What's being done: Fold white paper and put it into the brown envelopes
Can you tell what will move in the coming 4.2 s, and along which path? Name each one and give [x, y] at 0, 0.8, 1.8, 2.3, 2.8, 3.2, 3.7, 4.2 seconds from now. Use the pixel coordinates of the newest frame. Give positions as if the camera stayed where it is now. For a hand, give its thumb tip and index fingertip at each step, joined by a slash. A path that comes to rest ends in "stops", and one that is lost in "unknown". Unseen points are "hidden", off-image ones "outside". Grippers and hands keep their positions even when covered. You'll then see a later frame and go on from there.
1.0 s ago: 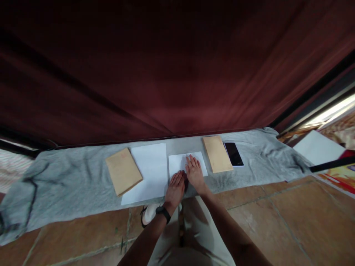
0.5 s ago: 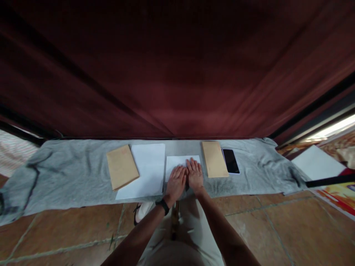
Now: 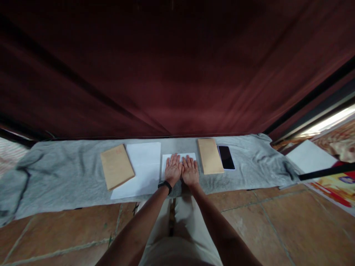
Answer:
left hand: [180, 165]/[179, 157] [175, 171]/[174, 161] [178, 186]/[179, 175] [176, 185]/[176, 173] [169, 183]/[167, 173] [176, 186]/[177, 174] [182, 193]/[181, 182] [183, 196]/[182, 180]
right hand: [183, 166]/[183, 158] [180, 163]/[180, 156] [186, 158]/[185, 153] [188, 154]/[186, 153] [191, 166]/[193, 169] [193, 166]/[193, 169] [177, 177]/[172, 171] [173, 158]/[172, 152]

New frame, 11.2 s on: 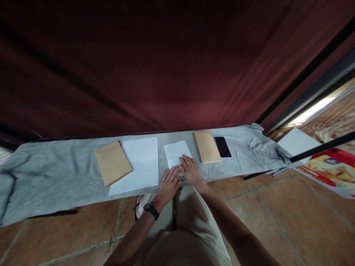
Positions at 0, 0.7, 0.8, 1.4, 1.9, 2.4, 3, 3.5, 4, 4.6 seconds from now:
folded white paper sheet: [179, 157] [179, 157] [179, 157] [179, 157] [179, 157] [179, 157] [179, 157] [187, 151] [174, 164] [177, 157]
left hand: [180, 182]/[181, 172] [184, 172]/[182, 163] [185, 170]/[181, 161] [184, 167]/[182, 158] [187, 166]/[185, 156] [180, 172]/[175, 162] [178, 179]/[175, 168] [170, 170]/[173, 167] [168, 165]/[167, 163] [174, 159]/[173, 157]
right hand: [181, 166]/[181, 158] [187, 165]/[190, 156] [187, 165]/[190, 156] [188, 166]/[190, 156] [188, 166]/[191, 157] [192, 173]/[194, 164] [194, 162]/[191, 164] [188, 157]/[187, 156] [176, 184]/[171, 175] [183, 177]/[180, 169]

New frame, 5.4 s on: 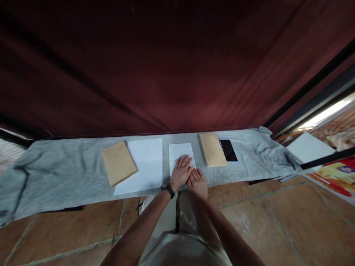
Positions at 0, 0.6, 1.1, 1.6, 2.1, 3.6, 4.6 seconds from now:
left hand: [192, 168]/[192, 160] [180, 164]/[178, 155] [178, 178]/[185, 171] [176, 176]/[183, 172] [173, 178]/[175, 176] [171, 157]/[169, 158] [171, 154]/[169, 154]
right hand: [189, 179]/[186, 171] [189, 178]/[186, 170] [189, 179]/[186, 171] [190, 178]/[186, 171] [196, 177]/[193, 175] [193, 156]/[196, 159] [191, 155]/[192, 153]

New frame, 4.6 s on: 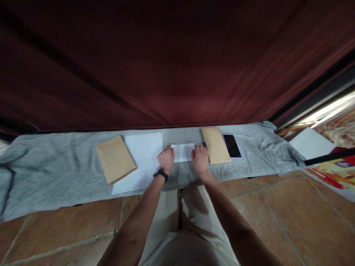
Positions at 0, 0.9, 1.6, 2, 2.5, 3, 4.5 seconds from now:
left hand: [172, 150]/[169, 149] [185, 162]/[183, 153] [179, 158]/[174, 149] [179, 155]/[173, 147] [179, 155]/[173, 147] [180, 164]/[184, 157] [175, 147]/[176, 149]
right hand: [193, 151]/[194, 148] [189, 156]/[186, 149] [185, 157]/[186, 149] [187, 156]/[189, 147] [187, 155]/[191, 147] [188, 155]/[191, 147] [183, 161]/[184, 152]

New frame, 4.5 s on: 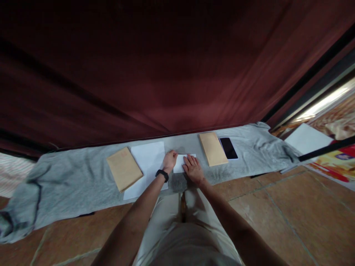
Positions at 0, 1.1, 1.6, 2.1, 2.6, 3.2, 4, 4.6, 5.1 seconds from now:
left hand: [176, 154]/[177, 155] [179, 180]/[175, 170] [172, 172]/[170, 168] [181, 169]/[179, 170] [173, 165]/[170, 166] [166, 159]/[171, 163] unknown
right hand: [185, 166]/[184, 158] [188, 159]/[186, 154] [192, 159]/[192, 160] [190, 165]/[191, 167] [192, 163]/[193, 166] [195, 166]/[190, 166] [190, 173]/[187, 166] [189, 176]/[187, 166] [189, 176]/[189, 167]

